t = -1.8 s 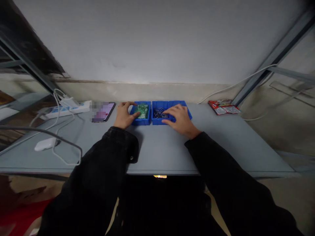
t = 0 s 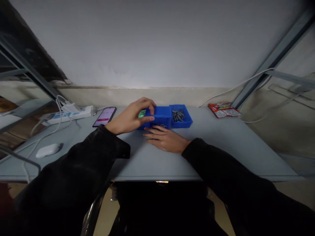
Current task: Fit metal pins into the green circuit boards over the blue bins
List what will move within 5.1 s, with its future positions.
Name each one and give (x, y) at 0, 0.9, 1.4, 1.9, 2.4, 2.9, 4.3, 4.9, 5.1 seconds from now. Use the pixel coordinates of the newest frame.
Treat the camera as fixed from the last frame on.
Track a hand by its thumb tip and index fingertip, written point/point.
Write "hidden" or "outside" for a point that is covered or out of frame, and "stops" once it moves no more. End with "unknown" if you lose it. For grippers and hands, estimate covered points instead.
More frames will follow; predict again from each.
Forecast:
blue plastic bin: (159, 116) (159, 112) (160, 107) (159, 96) (159, 109) (161, 116) stops
pile of metal pins: (158, 127) (157, 140) (159, 138) (159, 138) (152, 137) (162, 138) stops
left hand: (155, 119)/(153, 116) (157, 99)/(156, 100) (155, 95)/(155, 96) (151, 82)/(152, 83) (155, 96)/(156, 97) (152, 107)/(151, 103) (149, 132)/(153, 122) (167, 148)/(159, 132) (169, 145)/(162, 132)
right hand: (154, 143)/(146, 142) (152, 144)/(147, 138) (163, 125)/(161, 129) (149, 127)/(152, 117) (151, 140)/(152, 136) (169, 126)/(167, 115) (174, 124)/(174, 120) (170, 140)/(169, 136) (168, 139)/(166, 135)

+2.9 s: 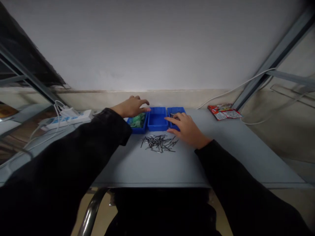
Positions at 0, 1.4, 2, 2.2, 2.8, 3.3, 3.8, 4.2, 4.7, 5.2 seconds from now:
thin metal pin: hidden hidden hidden hidden hidden hidden (171, 144) (179, 141) (162, 123) (158, 118)
left hand: (150, 111)/(149, 106) (146, 137)/(149, 126) (165, 153)/(157, 136) (167, 150)/(160, 136) (165, 156)/(157, 136) (156, 152)/(155, 138) (158, 152)/(154, 140) (161, 150)/(156, 140) (160, 124)/(160, 126) (157, 119)/(158, 118)
right hand: (167, 130)/(164, 119) (171, 129)/(171, 124) (168, 144)/(168, 140) (166, 143)/(164, 139) (168, 152)/(169, 152) (169, 149)/(168, 151) (180, 151)/(173, 150) (188, 142)/(182, 144) (168, 121)/(165, 124) (161, 119)/(158, 118)

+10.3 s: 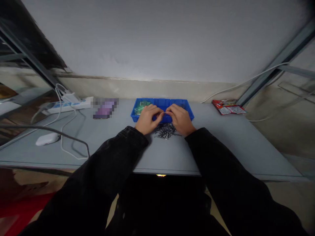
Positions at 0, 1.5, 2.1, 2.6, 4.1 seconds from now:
thin metal pin: hidden hidden hidden (162, 130) (162, 115)
left hand: (164, 113)/(163, 116) (162, 110)/(161, 111) (163, 130)/(164, 129) (162, 131)/(162, 131) (162, 116)/(159, 115)
right hand: (167, 112)/(166, 115) (170, 108)/(169, 111) (171, 106)/(170, 107) (168, 109)/(168, 111) (164, 115)/(164, 118)

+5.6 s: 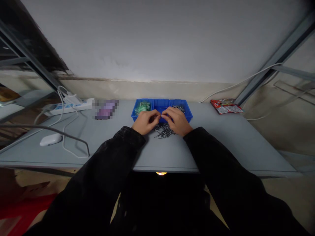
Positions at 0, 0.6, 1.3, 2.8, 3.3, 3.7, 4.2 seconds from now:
thin metal pin: (161, 115) (163, 114) (162, 115) (164, 113) (164, 109) hidden hidden
left hand: (160, 117)/(160, 120) (159, 116)/(160, 118) (158, 117)/(159, 119) (159, 113)/(159, 115) (164, 127)/(165, 126) (161, 127)/(163, 127) (163, 122)/(163, 123)
right hand: (163, 116)/(162, 118) (165, 112)/(165, 116) (168, 114)/(168, 118) (168, 111)/(168, 116) (171, 106)/(169, 102) (171, 107)/(168, 109) (166, 111)/(167, 116)

